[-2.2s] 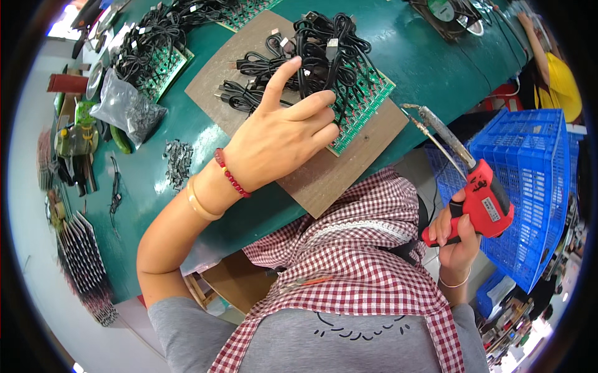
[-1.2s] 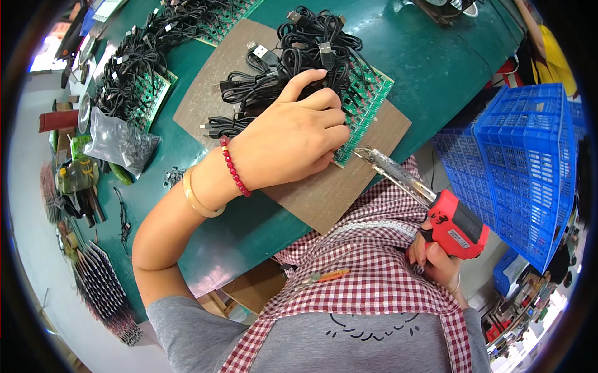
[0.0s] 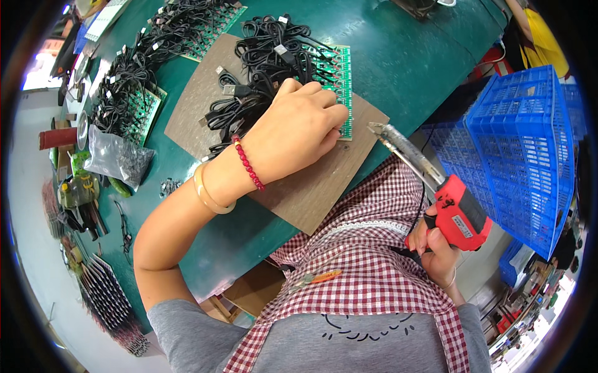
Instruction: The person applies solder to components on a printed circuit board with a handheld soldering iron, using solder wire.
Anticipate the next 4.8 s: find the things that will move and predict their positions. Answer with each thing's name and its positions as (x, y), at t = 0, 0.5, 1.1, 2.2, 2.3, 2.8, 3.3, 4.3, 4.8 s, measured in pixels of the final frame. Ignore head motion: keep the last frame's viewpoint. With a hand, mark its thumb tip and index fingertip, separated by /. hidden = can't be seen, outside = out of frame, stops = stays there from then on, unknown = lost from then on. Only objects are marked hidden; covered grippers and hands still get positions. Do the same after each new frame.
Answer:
red soldering gun: (457, 208) (436, 209) (429, 212) (436, 213) (437, 213) (442, 213) (466, 190) (553, 99) (512, 38)
green circuit board with black USB cables: (318, 86) (320, 85) (321, 85) (320, 86) (320, 86) (320, 86) (314, 95) (301, 102) (288, 130)
left hand: (330, 132)/(328, 127) (327, 132)/(328, 125) (328, 131)/(326, 126) (330, 132)/(325, 126) (330, 132)/(325, 126) (329, 132)/(324, 127) (320, 144)/(320, 134) (305, 156)/(306, 145) (246, 219)/(260, 214)
right hand: (436, 230)/(429, 209) (415, 233)/(412, 216) (408, 232)/(406, 241) (412, 235)/(412, 217) (411, 234)/(413, 216) (416, 235)/(414, 219) (446, 209)/(437, 194) (536, 94)/(532, 81) (497, 38)/(494, 37)

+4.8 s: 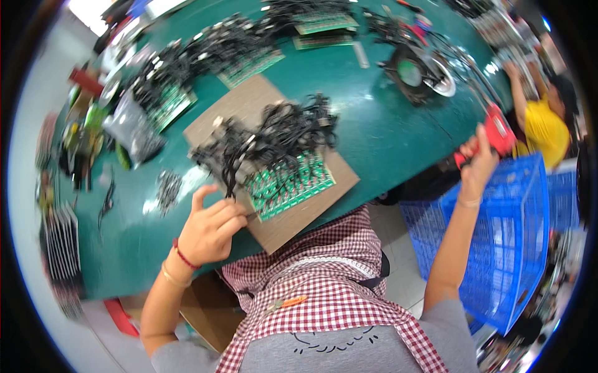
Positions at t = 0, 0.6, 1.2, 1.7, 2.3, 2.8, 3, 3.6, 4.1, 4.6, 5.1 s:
red soldering gun: (496, 128) (365, 74) (385, 163) (373, 116) (375, 103) (305, 88) (338, 109) (305, 189) (289, 199) (298, 176) (317, 180)
green circuit board with black USB cables: (283, 170) (285, 166) (271, 182) (276, 187) (277, 187) (274, 191) (277, 192) (262, 197) stops
small black capacitor: hidden hidden hidden hidden hidden hidden hidden (279, 246) (274, 253) (247, 221) (228, 196)
left hand: (227, 225)/(240, 225) (251, 214)/(233, 199) (217, 188)/(219, 176) (226, 182)/(228, 171) (183, 177)/(178, 177) (224, 209)/(224, 211) (228, 192)/(222, 193) (268, 244)/(271, 244) (271, 257)/(271, 254) (239, 222)/(240, 222) (225, 197)/(227, 202)
right hand: (481, 127)/(479, 127) (369, 81)/(352, 88) (385, 184)/(364, 178) (376, 133)/(359, 132) (378, 130)/(362, 124) (322, 107)/(307, 115) (350, 136)/(330, 136) (290, 249)/(288, 204) (281, 253)/(268, 217) (286, 225)/(283, 192) (309, 214)/(314, 198)

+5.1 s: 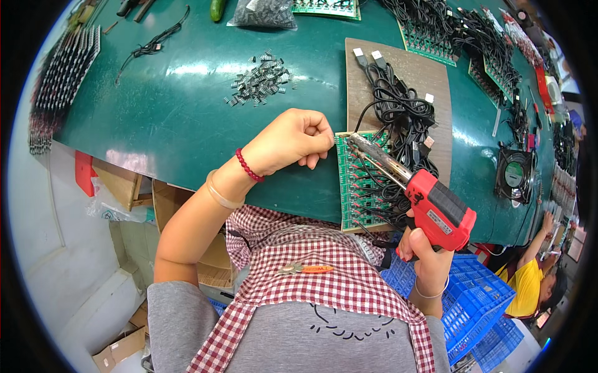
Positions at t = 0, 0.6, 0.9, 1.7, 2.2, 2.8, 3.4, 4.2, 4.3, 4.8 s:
red soldering gun: (434, 204) (430, 204) (429, 206) (429, 209) (434, 208) (437, 212) (442, 214) (432, 200) (433, 203) (426, 204)
small black capacitor: hidden hidden hidden hidden hidden hidden hidden (384, 231) (385, 232) (370, 227)
right hand: (412, 229)/(412, 211) (410, 230)/(413, 213) (408, 231)/(410, 220) (408, 232)/(408, 230) (410, 233)/(415, 216) (413, 235)/(415, 220) (417, 236)/(420, 217) (382, 238)/(403, 201) (381, 238)/(401, 201) (379, 234)/(397, 200)

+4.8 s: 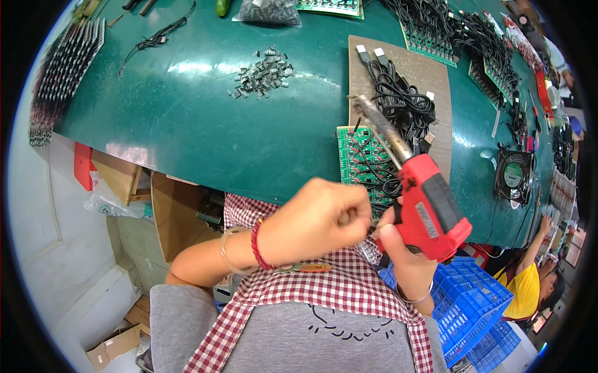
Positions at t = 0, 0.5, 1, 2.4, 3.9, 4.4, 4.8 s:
red soldering gun: (428, 200) (434, 219) (429, 215) (428, 220) (458, 222) (426, 213) (419, 215)
small black capacitor: (372, 222) (337, 144) (337, 144) (340, 144) (338, 144) hidden hidden
left hand: (359, 224)/(361, 220) (333, 145)/(331, 149) (336, 145)/(332, 150) (337, 145)/(333, 150) (288, 82)/(282, 76) (374, 238)/(367, 236) (364, 237)/(360, 237)
right hand: (381, 229)/(400, 195) (411, 241)/(414, 220) (406, 237)/(411, 219) (396, 249)/(407, 228) (430, 240)/(430, 219) (377, 245)/(396, 207) (378, 239)/(382, 233)

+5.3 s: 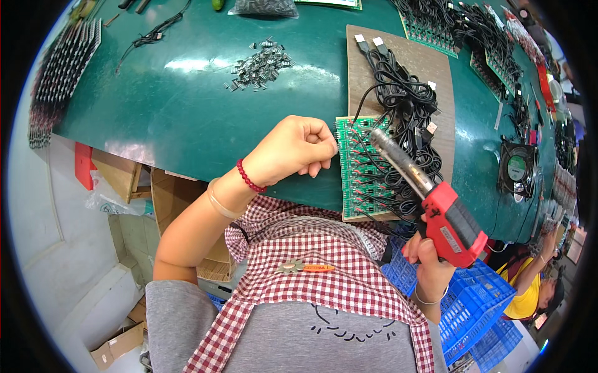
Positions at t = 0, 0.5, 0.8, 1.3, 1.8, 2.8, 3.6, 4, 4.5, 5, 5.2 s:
red soldering gun: (448, 217) (429, 220) (430, 219) (428, 219) (429, 218) (452, 224) (461, 217) (466, 212) (463, 210) (433, 212) (427, 211)
left hand: (334, 148)/(331, 153) (336, 148)/(332, 151) (336, 147)/(332, 151) (337, 146)/(332, 151) (337, 146)/(332, 151) (290, 81)/(283, 71) (275, 86)/(271, 88) (268, 94)/(267, 99) (272, 103)/(277, 93) (372, 234)/(373, 228) (371, 233)/(372, 228)
right hand: (422, 239)/(428, 213) (407, 242)/(411, 223) (407, 241)/(410, 226) (407, 238)/(406, 244) (406, 239)/(411, 222) (423, 241)/(425, 221) (433, 239)/(430, 212) (441, 232)/(437, 208) (436, 232)/(432, 207) (380, 240)/(401, 203) (380, 238)/(393, 211)

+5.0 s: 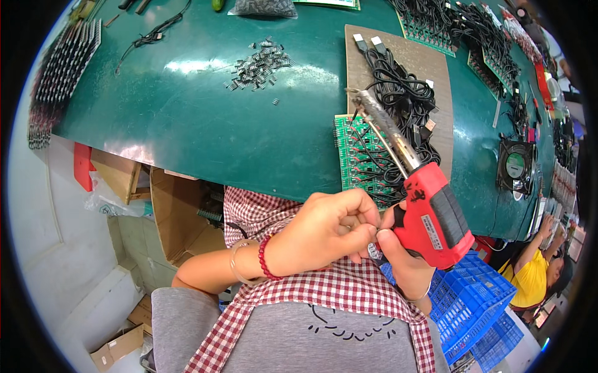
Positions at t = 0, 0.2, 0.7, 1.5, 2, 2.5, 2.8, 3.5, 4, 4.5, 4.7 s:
red soldering gun: (433, 208) (426, 207) (459, 209) (462, 230) (430, 225) (428, 227) (427, 229) (429, 234) (439, 234) (452, 234) (450, 225)
small black capacitor: (377, 229) (378, 229) (340, 169) (337, 152) (338, 152) (338, 152) (339, 153) (338, 152) (338, 153) (338, 152) hidden
left hand: (371, 231)/(373, 224) (370, 230)/(371, 225) (341, 170)/(337, 176) (335, 153)/(330, 157) (335, 154)/(331, 158) (335, 154)/(330, 158) (336, 154)/(331, 158) (338, 153)/(330, 158) (337, 155)/(331, 159) (270, 100)/(262, 99) (341, 184)/(340, 181)
right hand: (380, 237)/(401, 199) (380, 235)/(393, 208) (431, 231)/(441, 202) (448, 252)/(438, 228) (407, 244)/(408, 228) (402, 247)/(405, 231) (402, 247)/(403, 239) (402, 253)/(405, 237) (412, 252)/(413, 232) (424, 253)/(423, 226) (405, 246)/(417, 217)

